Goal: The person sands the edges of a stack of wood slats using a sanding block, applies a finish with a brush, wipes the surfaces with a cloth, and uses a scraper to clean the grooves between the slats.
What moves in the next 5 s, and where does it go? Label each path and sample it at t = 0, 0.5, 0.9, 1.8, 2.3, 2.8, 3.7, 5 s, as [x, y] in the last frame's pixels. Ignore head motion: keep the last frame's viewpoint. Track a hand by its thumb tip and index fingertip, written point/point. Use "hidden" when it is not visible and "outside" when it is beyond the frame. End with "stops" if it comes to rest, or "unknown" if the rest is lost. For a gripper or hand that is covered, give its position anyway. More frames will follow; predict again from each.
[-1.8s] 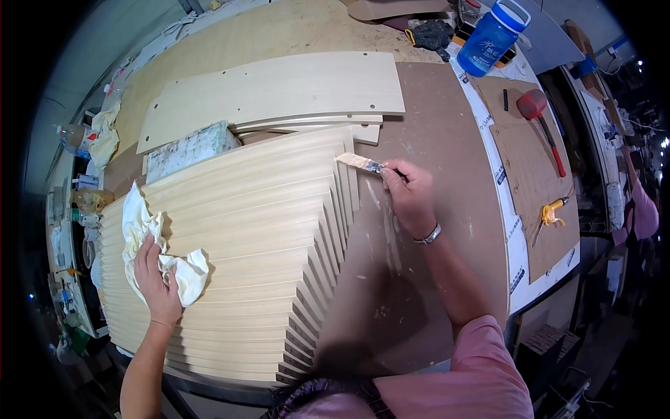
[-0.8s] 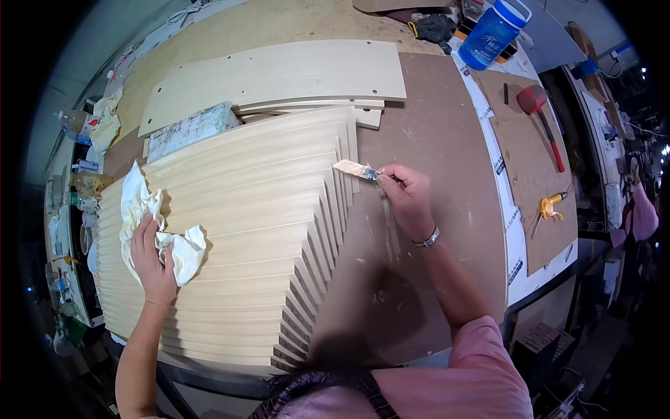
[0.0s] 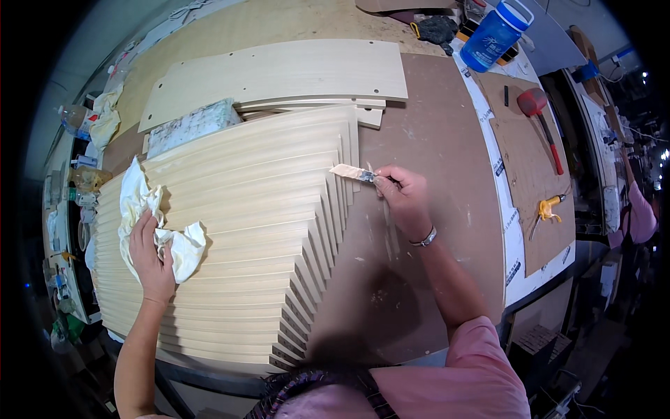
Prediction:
small flat brush: [365, 176] [373, 159] [369, 160] [371, 170] [374, 172] [364, 166] [371, 182] [354, 183]
right hand: [378, 177]/[373, 178] [384, 164]/[377, 163] [381, 163]/[375, 163] [380, 171]/[375, 173] [382, 174]/[377, 176] [379, 171]/[376, 170] [380, 187]/[376, 184] [365, 189]/[361, 184]

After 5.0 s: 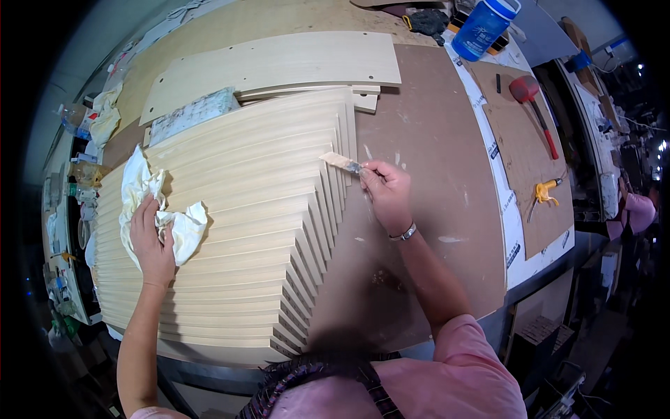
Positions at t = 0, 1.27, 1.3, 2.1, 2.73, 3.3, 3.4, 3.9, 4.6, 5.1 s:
small flat brush: [351, 166] [351, 195] [351, 196] [347, 215] [338, 227] [334, 239] [333, 239] [358, 232] [272, 304] [88, 284]
left hand: [166, 223]/[156, 199] [166, 222]/[156, 198] [166, 222]/[156, 198] [167, 221]/[156, 197] [167, 219]/[157, 195] [167, 219]/[156, 194] [168, 218]/[157, 195] [167, 215]/[160, 195] [274, 339]/[263, 332] [104, 294]/[109, 300]
right hand: [362, 170]/[358, 166] [364, 200]/[361, 196] [364, 200]/[361, 196] [361, 217]/[357, 216] [354, 229]/[349, 227] [351, 239]/[348, 237] [350, 239]/[347, 237] [370, 239]/[366, 235] [278, 313]/[261, 305] [203, 343]/[199, 324]

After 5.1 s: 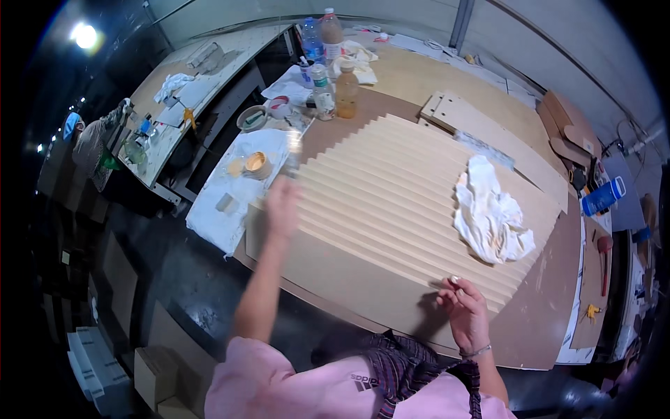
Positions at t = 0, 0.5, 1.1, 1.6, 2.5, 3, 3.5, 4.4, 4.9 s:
small flat brush: [293, 159] [256, 166] [253, 161] stops
white cloth rag: [490, 214] [490, 214] [491, 208] [439, 239] [462, 275] [514, 275] [521, 280] [512, 301] [523, 267]
left hand: [300, 185]/[301, 195] [256, 178]/[258, 183] [355, 202]/[358, 205] [436, 254]/[451, 225] [460, 286]/[475, 271] [453, 282]/[466, 266] stops
right hand: [462, 291]/[456, 277] [446, 284]/[441, 276] [478, 230]/[500, 210] [446, 248]/[425, 247] [464, 293]/[479, 270] [513, 288]/[516, 283] [513, 293]/[523, 284] [499, 316]/[506, 315] [525, 273]/[531, 268]

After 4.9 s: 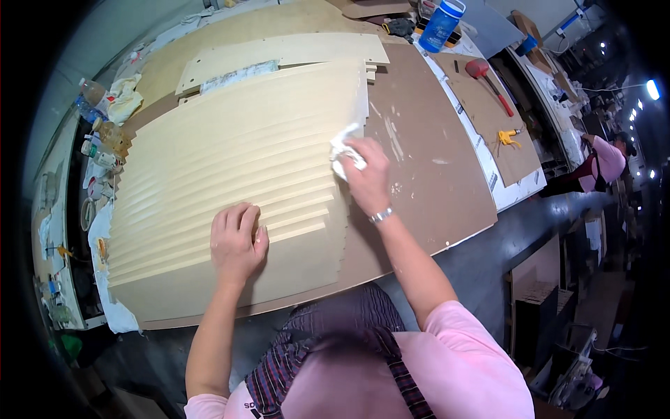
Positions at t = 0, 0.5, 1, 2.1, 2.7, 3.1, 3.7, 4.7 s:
white cloth rag: [347, 153] [373, 129] [354, 131] [368, 93] [371, 92] [363, 79] [370, 73] [378, 113]
left hand: [259, 228]/[255, 209] [255, 233]/[251, 213] [254, 237]/[248, 218] [253, 242]/[244, 224] stops
right hand: [349, 159]/[352, 149] [371, 135]/[370, 125] [353, 134]/[356, 127] [365, 96]/[366, 90] [369, 93]/[368, 88] [356, 80]/[358, 78] [366, 64]/[369, 64] [387, 112]/[381, 110]

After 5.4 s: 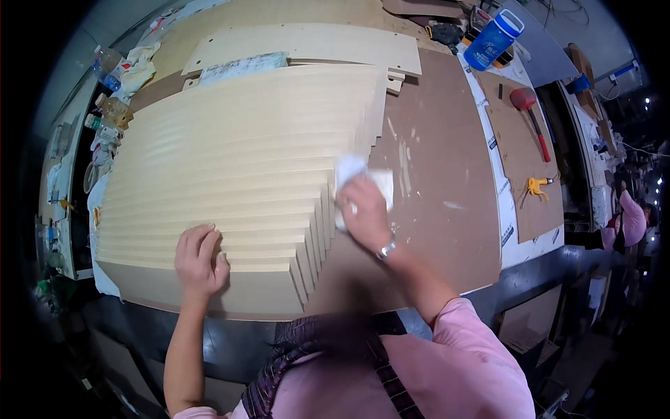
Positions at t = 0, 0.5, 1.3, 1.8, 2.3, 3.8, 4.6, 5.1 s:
white cloth rag: [361, 189] [346, 228] [354, 262] [206, 194] [188, 188] [132, 159] [176, 222] [201, 218]
left hand: [220, 253]/[216, 233] [223, 247]/[219, 228] [228, 247]/[221, 225] [213, 214]/[216, 190] [191, 202]/[204, 181] [137, 160]/[135, 153] [178, 245]/[184, 241] [215, 243]/[213, 234]
right hand: [352, 203]/[345, 196] [333, 236]/[326, 231] [382, 238]/[368, 225] [235, 294]/[230, 278] [229, 300]/[227, 280] [244, 274]/[253, 253] [241, 278]/[245, 257] [242, 274]/[244, 256]

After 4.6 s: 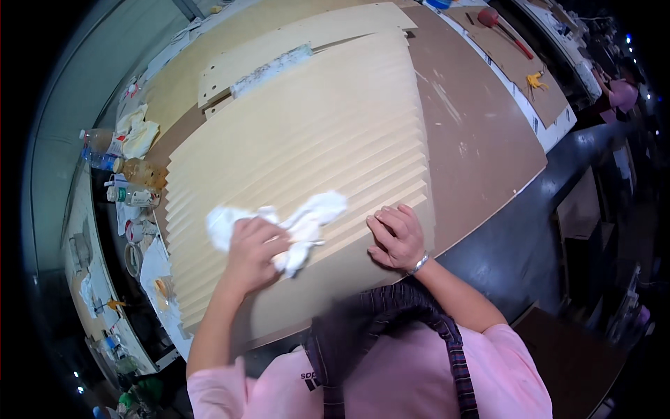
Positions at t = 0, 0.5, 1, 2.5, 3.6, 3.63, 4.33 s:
white cloth rag: [278, 227] [306, 208] [243, 192] [195, 171] [208, 147] [192, 161] [149, 250]
left hand: [290, 250]/[297, 240] [330, 225]/[328, 215] [260, 210]/[256, 187] [205, 180]/[194, 161] [232, 140]/[226, 132] [213, 156]/[205, 148] [151, 256]/[143, 245]
right hand: [367, 247]/[368, 221] [367, 242]/[368, 218] [366, 245]/[364, 220] [371, 249]/[369, 234] [382, 241]/[379, 223] stops

